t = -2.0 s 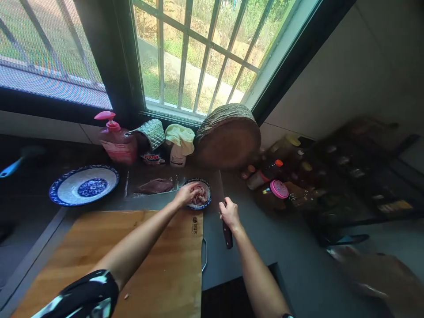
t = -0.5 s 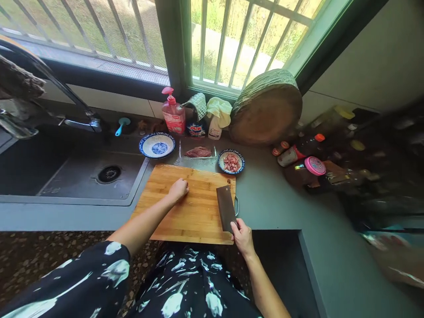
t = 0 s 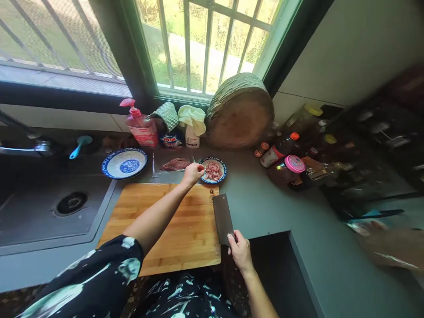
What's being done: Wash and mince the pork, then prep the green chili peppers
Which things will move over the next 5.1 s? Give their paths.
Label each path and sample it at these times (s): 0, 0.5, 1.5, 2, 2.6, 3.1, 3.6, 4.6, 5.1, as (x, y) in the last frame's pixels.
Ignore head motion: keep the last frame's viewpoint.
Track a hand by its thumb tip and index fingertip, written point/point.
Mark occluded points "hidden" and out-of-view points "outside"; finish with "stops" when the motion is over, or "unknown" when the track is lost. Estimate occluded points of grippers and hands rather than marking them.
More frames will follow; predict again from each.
rectangular bamboo cutting board: (166, 226) (166, 226) (166, 226) (166, 226) (168, 227) (136, 255) (83, 250) (14, 234) (13, 230)
cleaver with dark handle: (223, 221) (233, 224) (224, 225) (223, 221) (212, 210) (175, 247) (61, 297) outside outside
left hand: (203, 172)/(203, 171) (215, 177)/(216, 175) (193, 203)/(192, 208) (205, 176)/(202, 176) (96, 232)/(96, 228) (50, 239)/(58, 227) outside outside outside
right hand: (229, 235)/(228, 240) (238, 238)/(238, 246) (231, 239)/(229, 243) (226, 238)/(226, 241) (217, 218)/(218, 217) (165, 269)/(179, 261) outside/(58, 313) outside outside

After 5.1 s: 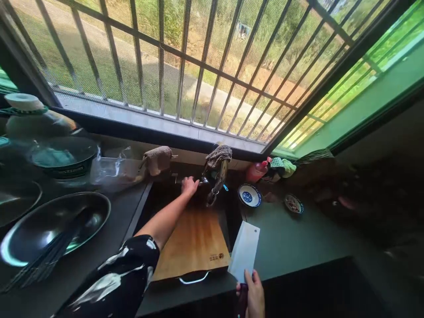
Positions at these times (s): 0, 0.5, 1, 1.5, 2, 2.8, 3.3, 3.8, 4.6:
cleaver with dark handle: (244, 254) (248, 233) (225, 217) (220, 213) (219, 215) (199, 206) (212, 223) (205, 219) (203, 224)
right hand: (246, 269)/(246, 274) (252, 244)/(252, 249) (229, 223)/(231, 226) (224, 219)/(226, 221) (222, 221)/(224, 223) (208, 213)/(207, 215) (219, 223)/(217, 224) (215, 223)/(213, 221) (218, 225)/(216, 225)

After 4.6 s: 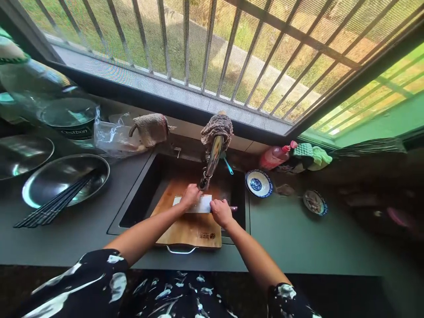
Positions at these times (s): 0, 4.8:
left hand: (203, 193)/(202, 194) (208, 214)/(210, 208)

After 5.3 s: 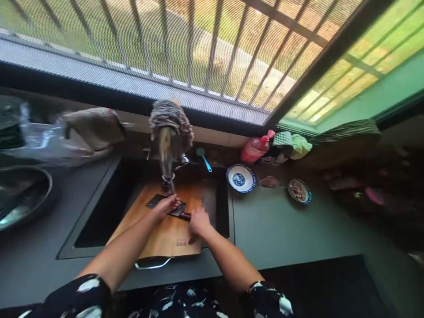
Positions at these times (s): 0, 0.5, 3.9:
cleaver with dark handle: (169, 208) (155, 204) (202, 212)
left hand: (181, 192)/(179, 201) (180, 213)/(186, 198) (177, 196)/(181, 195)
right hand: (188, 224)/(191, 216) (189, 217)/(192, 211) (207, 236)/(206, 239)

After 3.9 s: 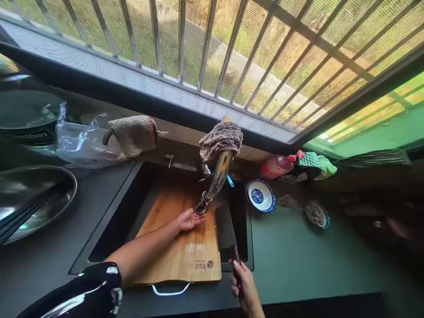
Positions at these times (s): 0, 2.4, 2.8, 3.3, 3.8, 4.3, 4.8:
rectangular bamboo cutting board: (178, 237) (178, 237) (178, 237) (178, 237) (180, 246) (184, 260) (173, 287)
cleaver with dark handle: (226, 231) (197, 215) (188, 208) (197, 192) (182, 176) (189, 189) (200, 211)
left hand: (198, 208)/(202, 207) (202, 207)/(199, 209) (176, 217)/(175, 221) (184, 233)/(181, 235) unknown
right hand: (235, 261)/(230, 262) (200, 230)/(193, 236) (200, 233)/(198, 235) (204, 199)/(203, 197) (199, 189)/(199, 188) (218, 206)/(218, 203) (220, 226)/(220, 220)

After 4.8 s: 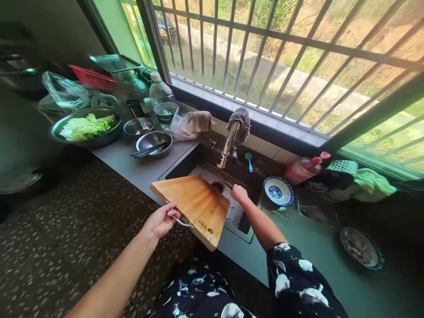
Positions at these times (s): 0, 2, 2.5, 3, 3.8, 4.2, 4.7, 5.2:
rectangular bamboo cutting board: (194, 206) (246, 276) (269, 275) (291, 274) stops
cleaver with dark handle: (222, 180) (223, 232) (269, 252) (289, 264) stops
thin translucent plastic bag with print: (105, 102) (105, 102) (105, 102) (105, 102) (105, 102) (105, 102) (94, 105) (71, 85)
left hand: (176, 206)/(170, 206) outside unknown
right hand: (232, 193)/(234, 190) (253, 260)/(257, 250) (297, 283)/(303, 275) (321, 292)/(317, 281) (216, 210)/(218, 209) (111, 135)/(113, 138) (91, 97)/(100, 96) (55, 66)/(66, 72)

